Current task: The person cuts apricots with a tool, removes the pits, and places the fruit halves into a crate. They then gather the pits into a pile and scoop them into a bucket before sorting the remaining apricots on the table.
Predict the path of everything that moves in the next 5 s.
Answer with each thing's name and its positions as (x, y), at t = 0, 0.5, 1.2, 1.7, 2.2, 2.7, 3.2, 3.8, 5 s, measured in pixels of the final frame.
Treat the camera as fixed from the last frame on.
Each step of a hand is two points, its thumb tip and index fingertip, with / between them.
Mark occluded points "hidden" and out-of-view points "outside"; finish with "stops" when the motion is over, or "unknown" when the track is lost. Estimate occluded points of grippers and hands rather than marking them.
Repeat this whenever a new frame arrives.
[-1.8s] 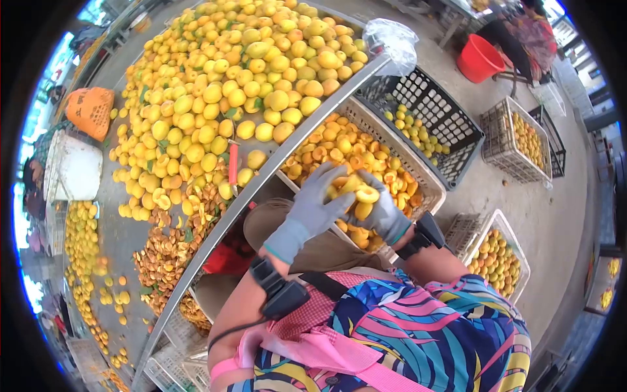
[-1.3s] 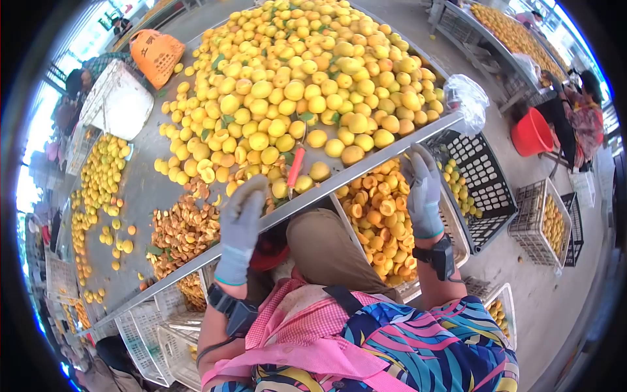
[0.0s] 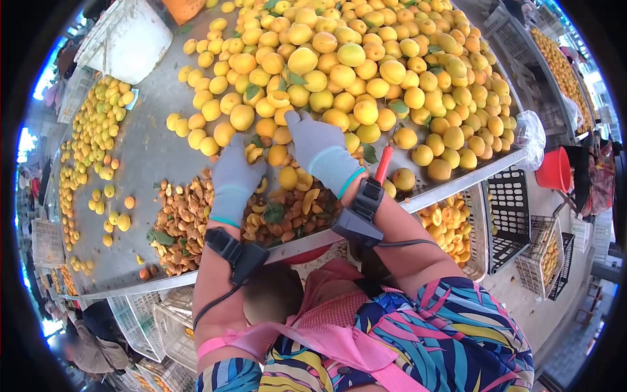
handful of apricot halves: hidden hidden (279, 164) (339, 128) (309, 149) (344, 114) (333, 134) (367, 105) (376, 102)
yellow apricot halves: hidden hidden hidden hidden hidden hidden hidden (296, 186) (319, 158)
left hand: (256, 162)/(243, 141) (303, 185)/(288, 163) (287, 166)/(266, 139) (284, 164)/(269, 135) (271, 135)/(252, 111) (280, 111)/(285, 91) (321, 143)/(333, 113) (292, 189)/(296, 168) (324, 164)/(315, 147)
right hand: (294, 151)/(298, 124) (297, 148)/(300, 130) (288, 170)/(288, 139) (358, 106)/(333, 100) (330, 120)/(308, 123) (372, 96)/(350, 92) (327, 126)/(320, 109) (392, 91)/(369, 78) (404, 87)/(380, 77)

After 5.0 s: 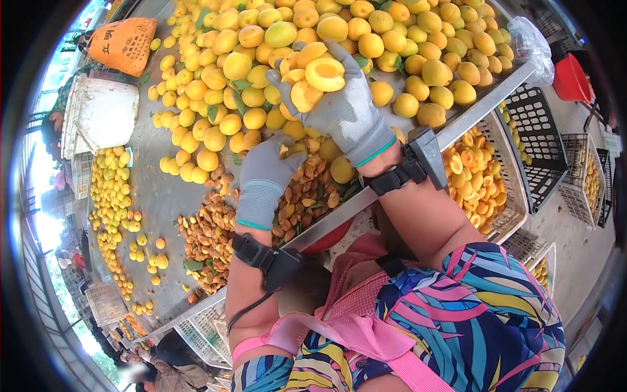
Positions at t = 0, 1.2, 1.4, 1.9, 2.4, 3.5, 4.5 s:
handful of apricot halves: (311, 75) (278, 109) (266, 138) (265, 195) (292, 270) (472, 224) (459, 135)
yellow apricot halves: (292, 150) (214, 206) (205, 282) (272, 358) (264, 347) (392, 266) (242, 330)
left hand: (298, 154)/(285, 140) (197, 210)/(220, 180) (194, 287)/(203, 258) (260, 360)/(263, 355) (252, 348)/(249, 339) (363, 270)/(385, 239) (236, 326)/(236, 313)
right hand: (334, 44)/(301, 47) (293, 73)/(253, 82) (276, 98)/(238, 117) (255, 167)/(230, 182) (288, 235)/(270, 258) (494, 198)/(469, 199) (479, 133)/(457, 130)

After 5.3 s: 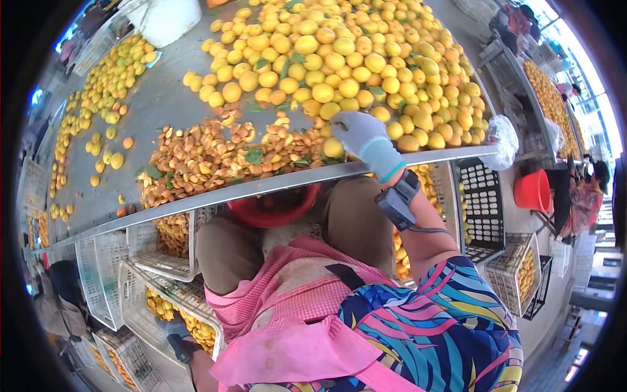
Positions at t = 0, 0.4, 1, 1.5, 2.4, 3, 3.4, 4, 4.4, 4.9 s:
yellow apricot piece: hidden hidden hidden (312, 147) (178, 310) hidden hidden hidden hidden hidden
left hand: (153, 314)/(156, 310) (177, 308)/(173, 306) (191, 302)/(191, 299) (195, 294)/(195, 290) (164, 307)/(167, 301) (143, 284)/(145, 270) (149, 230)/(146, 220) (140, 198)/(133, 190) (144, 176)/(136, 177) (154, 164)/(149, 171)
right hand: (333, 130)/(335, 123) (323, 135)/(330, 126) (303, 141)/(309, 121) (323, 138)/(311, 131) (204, 281)/(198, 270) (254, 247)/(244, 238) (290, 160)/(288, 144) (326, 144)/(325, 132) (314, 148)/(313, 143) (256, 154)/(265, 144)

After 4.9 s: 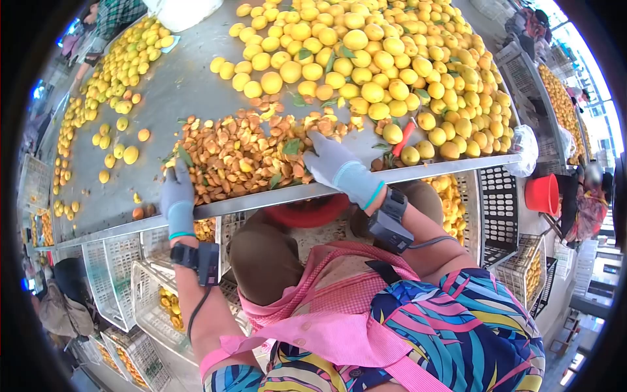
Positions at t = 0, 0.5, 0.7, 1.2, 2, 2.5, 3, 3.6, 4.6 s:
small orange-red apricot: (138, 213) (138, 213) (138, 213) (138, 213) (140, 184) (209, 81) stops
pile of brown apricot pits: (250, 152) (254, 148) (249, 146) (240, 146) (213, 148) (222, 146) (219, 147) (194, 164) (169, 174)
left hand: (180, 160)/(171, 167) (186, 160)/(175, 154) (171, 163)/(162, 158) (207, 138)/(187, 134) (144, 184)/(143, 186) (176, 124)/(164, 117) (205, 127)/(190, 118) (170, 116)/(163, 113) (118, 241)/(105, 239)
right hand: (307, 154)/(314, 143) (329, 130)/(329, 112) (333, 125)/(337, 109) (266, 127)/(271, 108) (272, 95)/(268, 89) (247, 113)/(250, 97) (208, 127)/(214, 109) (183, 118)/(181, 106) (133, 232)/(125, 208)

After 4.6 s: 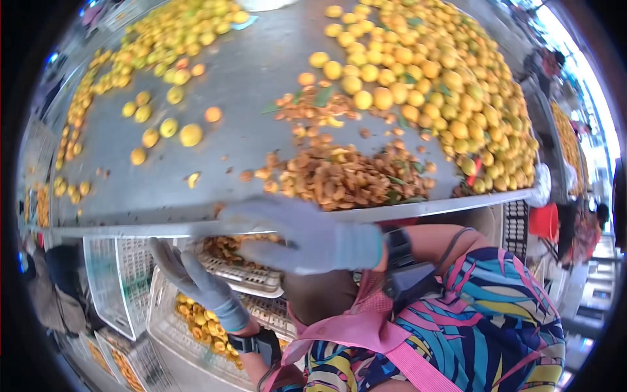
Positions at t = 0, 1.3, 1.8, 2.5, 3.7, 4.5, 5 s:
pile of brown apricot pits: (343, 174) (332, 144) (319, 157) (319, 157) (354, 163) (369, 166) (402, 152)
handful of apricot pits: hidden (341, 149) (233, 262) hidden hidden hidden hidden
left hand: (188, 250)/(155, 245) (342, 169)/(322, 117) (267, 269)/(207, 236) (228, 181)/(210, 162) (358, 90)/(360, 74) (371, 133)/(369, 130) (378, 114)/(378, 99)
right hand: (255, 245)/(237, 207) (335, 136)/(331, 122) (228, 235)/(221, 222) (322, 128)/(321, 105) (400, 130)/(405, 114) (439, 154)/(441, 143) (457, 159)/(459, 152)

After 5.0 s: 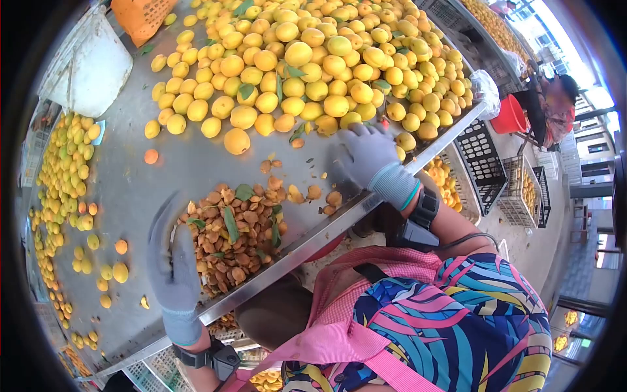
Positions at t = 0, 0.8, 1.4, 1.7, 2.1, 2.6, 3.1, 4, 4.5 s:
pile of brown apricot pits: (233, 235) (233, 232) (215, 227) (219, 217) (212, 240) (213, 234) (213, 234) (197, 226) (196, 224)
handful of apricot pits: hidden hidden hidden (214, 240) (188, 303) (191, 354) hidden hidden hidden
handful of apricot pits: hidden hidden hidden hidden hidden hidden hidden (212, 266) (183, 362)
left hand: (180, 227)/(177, 203) (219, 274)/(179, 237) (244, 264)/(188, 228) (231, 245)/(184, 212) (203, 307)/(145, 284) (213, 350)/(184, 353) (190, 314)/(157, 303) (231, 271)/(184, 243) (220, 357)/(180, 360)
right hand: (343, 151)/(344, 138) (290, 160)/(286, 139) (205, 239)/(204, 208) (192, 218)/(192, 209) (163, 282)/(157, 262) (201, 374)/(183, 350) (268, 220)/(264, 199) (198, 252)/(197, 246) (193, 370)/(188, 355)

